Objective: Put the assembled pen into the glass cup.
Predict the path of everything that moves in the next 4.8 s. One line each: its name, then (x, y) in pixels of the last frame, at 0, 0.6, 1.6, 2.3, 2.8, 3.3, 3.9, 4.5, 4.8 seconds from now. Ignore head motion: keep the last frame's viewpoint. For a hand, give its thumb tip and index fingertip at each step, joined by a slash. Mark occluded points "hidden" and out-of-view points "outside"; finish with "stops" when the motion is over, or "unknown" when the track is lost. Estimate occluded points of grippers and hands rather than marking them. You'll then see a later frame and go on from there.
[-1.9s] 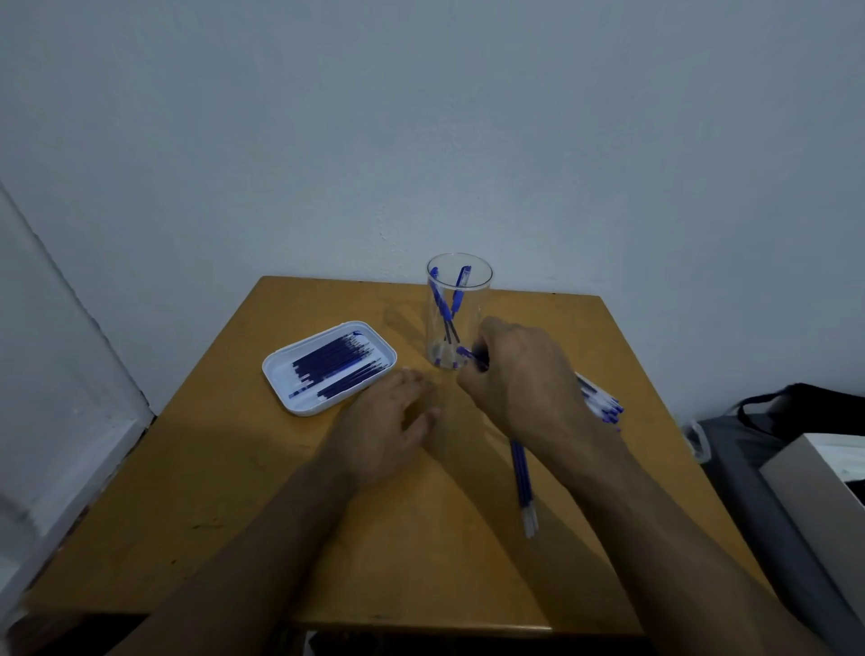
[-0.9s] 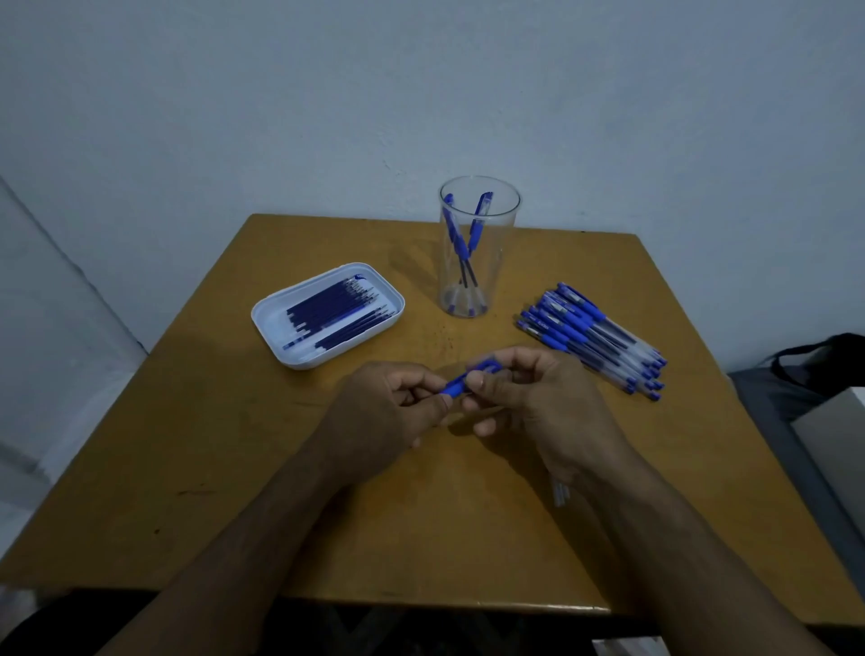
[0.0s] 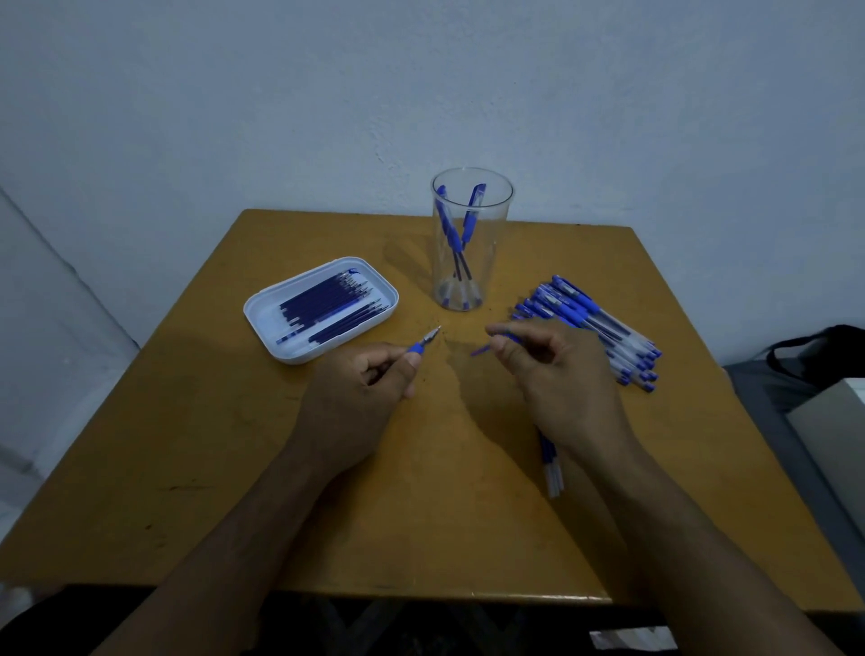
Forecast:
blue gel pen with clear barrel: (404, 357) (409, 372) (430, 389) (430, 389) (409, 358) (416, 366) (424, 380) stops
blue and clear pen cap: (496, 342) (452, 378) (461, 380) stops
small metal pen tip cone: (432, 334) (445, 350) (472, 375) (473, 374) (458, 404) (461, 406) stops
blue ink refill: hidden hidden hidden hidden (443, 329) (457, 339) (513, 336) (581, 422) (576, 431)
left hand: (413, 352)/(424, 359) (414, 375)/(427, 354) (439, 394)/(451, 365) (440, 393)/(452, 363) (413, 360)/(414, 335) (421, 369)/(426, 343) (436, 385)/(445, 357) stops
right hand: (500, 336)/(488, 325) (474, 391)/(452, 365) (473, 353)/(476, 381) (476, 358)/(473, 372) (454, 396)/(459, 388) (454, 392)/(462, 373) (552, 311)/(543, 307) (564, 368)/(567, 356) (561, 382)/(554, 376)

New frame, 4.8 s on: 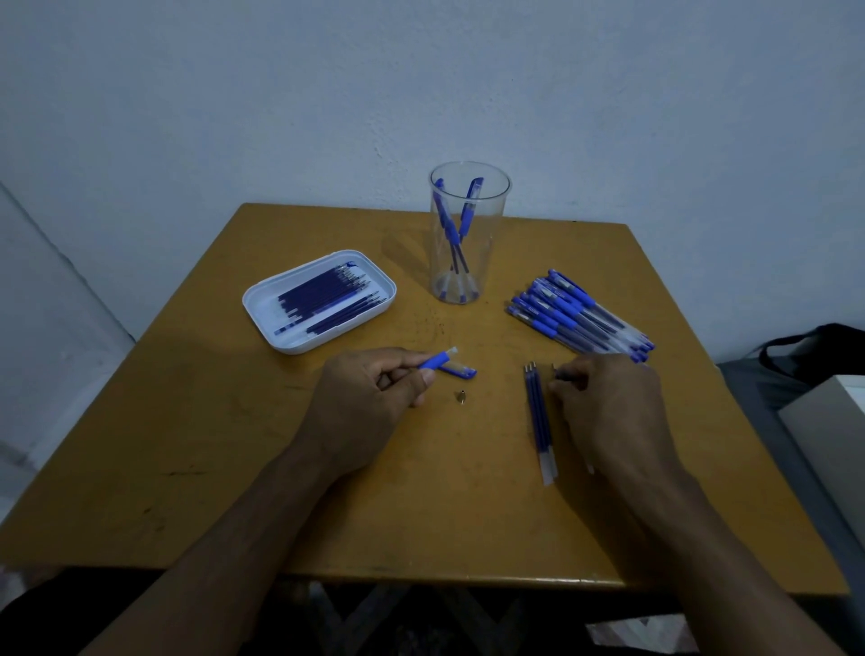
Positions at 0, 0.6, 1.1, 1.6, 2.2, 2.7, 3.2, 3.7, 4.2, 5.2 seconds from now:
blue gel pen with clear barrel: (419, 368) (420, 370) (414, 357) (258, 301) (217, 289) (253, 294) (365, 335) (424, 355) (431, 362) (419, 346)
blue ink refill: (570, 419) (555, 426) (554, 428) hidden hidden hidden (554, 438) stops
blue ink refill: hidden hidden hidden hidden (331, 324) (319, 306) (448, 284) (535, 293) (533, 297) (445, 319)
left hand: (430, 371)/(438, 350) (429, 373)/(439, 352) (421, 361)/(428, 342) (260, 298)/(264, 296) (214, 287)/(224, 281) (252, 294)/(260, 289) (373, 337)/(379, 321) (430, 359)/(441, 341) (438, 366)/(448, 344) (417, 349)/(430, 342)
right hand: (555, 372)/(549, 367) (556, 384)/(552, 363) (543, 375)/(543, 361) (357, 307)/(347, 304) (327, 315)/(316, 316) (323, 307)/(311, 301) (433, 308)/(424, 304) (526, 295)/(509, 303) (524, 299)/(510, 307) (464, 378)/(458, 354)

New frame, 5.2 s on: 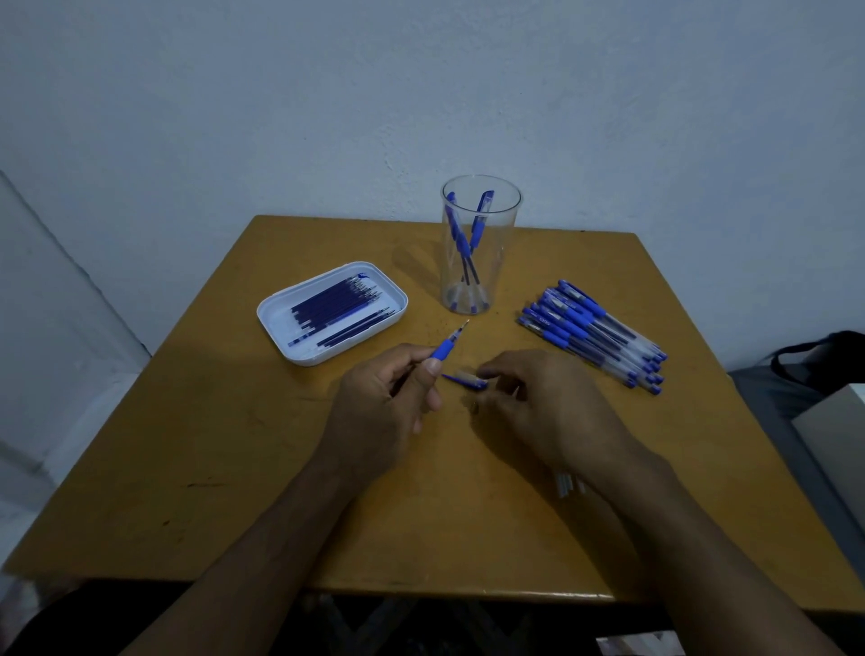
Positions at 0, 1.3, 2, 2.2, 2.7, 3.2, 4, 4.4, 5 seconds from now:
blue gel pen with clear barrel: (432, 358) (448, 389) (451, 391) (450, 390) (448, 389) (445, 388) (416, 352) (437, 372) (448, 378)
blue and clear pen cap: (466, 381) (466, 381) (466, 381) (466, 381) (466, 381) (466, 381) (476, 363) (501, 336) (497, 356)
small metal pen tip cone: (474, 403) (486, 373) (493, 374) (492, 371) (489, 373) (486, 372) (443, 318) (474, 347) hidden
left hand: (431, 361)/(443, 354) (454, 394)/(466, 370) (458, 393)/(467, 366) (456, 392)/(465, 368) (457, 393)/(466, 368) (455, 392)/(460, 364) (418, 355)/(426, 341) (444, 378)/(453, 350) (455, 386)/(462, 355)
right hand: (478, 390)/(471, 366) (493, 359)/(495, 379) (494, 350)/(496, 382) (490, 370)/(486, 363) (489, 374)/(485, 374) (490, 363)/(486, 368) (483, 357)/(479, 350) (520, 330)/(518, 316) (509, 352)/(506, 336)

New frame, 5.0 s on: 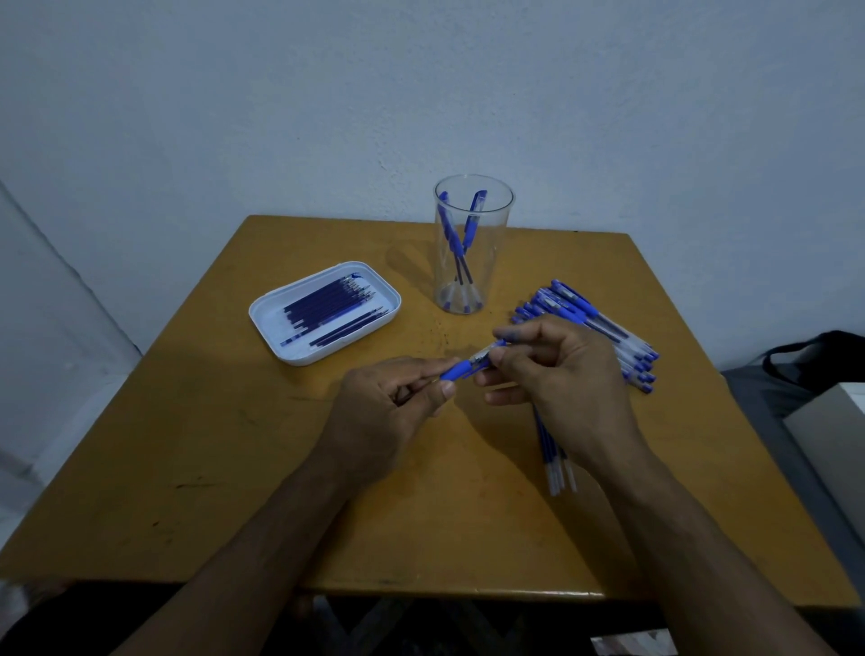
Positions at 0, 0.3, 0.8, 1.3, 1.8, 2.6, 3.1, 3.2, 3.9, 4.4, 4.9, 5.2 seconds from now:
blue gel pen with clear barrel: (441, 377) (444, 378) (452, 376) (545, 206) (474, 219) (463, 255) stops
blue and clear pen cap: (489, 356) (490, 356) (493, 349) (606, 172) (488, 162) (460, 225) stops
blue gel pen with clear barrel: hidden hidden hidden hidden hidden hidden hidden hidden hidden (553, 334) (543, 346) (450, 391)
blue and clear pen cap: hidden hidden hidden hidden hidden hidden hidden hidden hidden hidden (509, 283) (491, 343)
left hand: (448, 386)/(454, 354) (450, 381)/(460, 353) (452, 382)/(458, 353) (453, 365)/(453, 326) (456, 362)/(453, 325) (455, 361)/(449, 326) (459, 362)/(451, 326) (458, 362)/(450, 326) (458, 362)/(450, 326) (459, 361)/(452, 327) (447, 363)/(449, 342) (438, 358)/(453, 375)
right hand: (501, 351)/(498, 335) (502, 353)/(499, 340) (484, 351)/(499, 331) (595, 177)/(618, 151) (486, 164)/(484, 149) (542, 287)/(535, 297) (547, 336)/(543, 321) (549, 331)/(544, 323) (542, 336)/(540, 332) (538, 328)/(535, 333) (492, 285)/(491, 265) (473, 351)/(479, 341)

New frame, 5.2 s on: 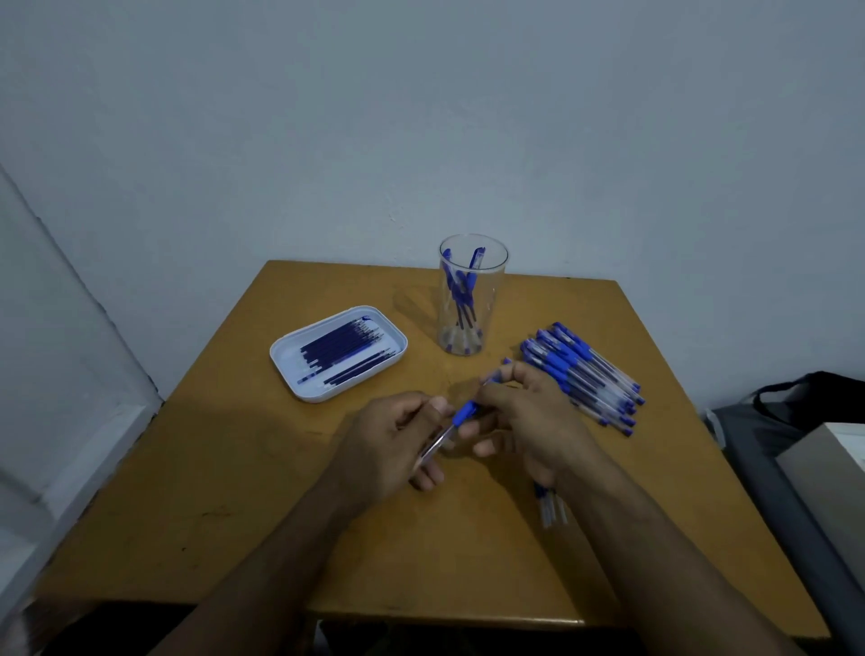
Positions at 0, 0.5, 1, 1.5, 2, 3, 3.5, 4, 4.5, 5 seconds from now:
blue gel pen with clear barrel: (451, 429) (449, 425) (443, 422) (438, 419) (423, 404) (434, 429) (435, 429) (435, 429) (417, 402) (422, 409)
blue and clear pen cap: (488, 385) (482, 402) (475, 401) (483, 399) (469, 410) (462, 415) stops
small metal pen tip cone: hidden hidden hidden hidden (448, 379) (468, 415) (472, 414) (471, 412) (461, 431) (459, 442)
left hand: (441, 398)/(454, 414) (446, 426)/(459, 419) (455, 420)/(459, 432) (450, 417)/(465, 424) (426, 406)/(429, 382) (445, 435)/(449, 408) (445, 436)/(448, 411) (444, 436)/(447, 409) (427, 408)/(427, 389) (432, 414)/(433, 396)
right hand: (472, 392)/(477, 383) (476, 409)/(470, 402) (470, 403)/(467, 401) (480, 392)/(477, 394) (467, 405)/(466, 403) (466, 409)/(466, 418) (465, 419)/(462, 403) (470, 398)/(472, 415) (465, 422)/(464, 418) (457, 433)/(461, 424)

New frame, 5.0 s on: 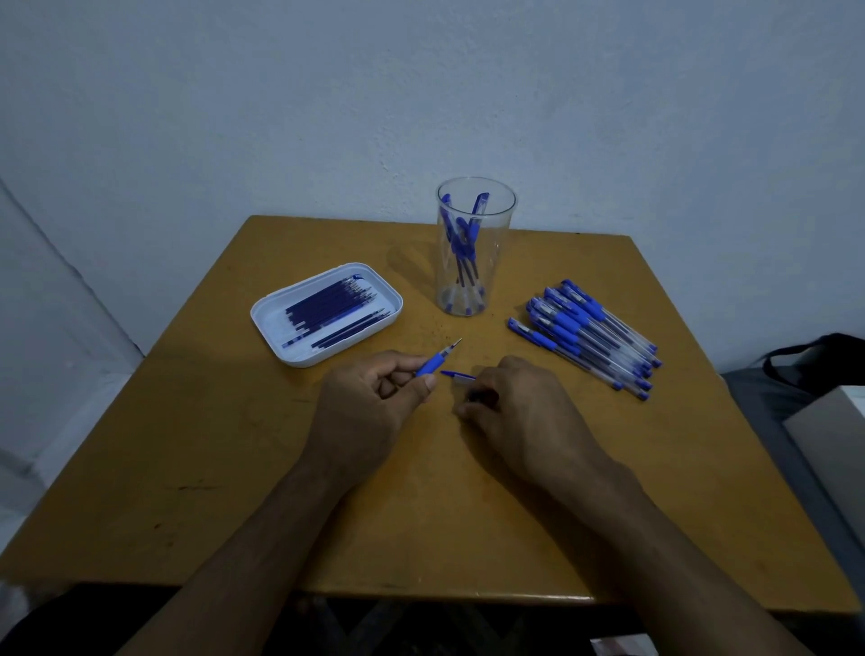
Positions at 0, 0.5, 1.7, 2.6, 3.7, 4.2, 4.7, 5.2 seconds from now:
blue gel pen with clear barrel: (419, 373) (432, 378) (430, 385) (432, 386) (264, 310) (200, 309) (216, 312) (296, 310)
blue ink refill: (456, 345) (469, 353) (582, 442) (570, 443) (494, 420) stops
blue ink refill: hidden hidden hidden hidden hidden (332, 337) (332, 336) (387, 341)
left hand: (431, 379)/(432, 358) (444, 387)/(447, 357) (441, 389)/(446, 365) (443, 390)/(447, 368) (266, 307)/(269, 304) (206, 304)/(205, 302) (217, 308)/(222, 304) (294, 314)/(296, 304)
right hand: (458, 399)/(462, 390) (473, 349)/(461, 353) (567, 401)/(555, 404) (562, 400)/(553, 385) (371, 328)/(362, 326) (324, 330)/(317, 332) (325, 334)/(318, 333) (377, 313)/(353, 331)

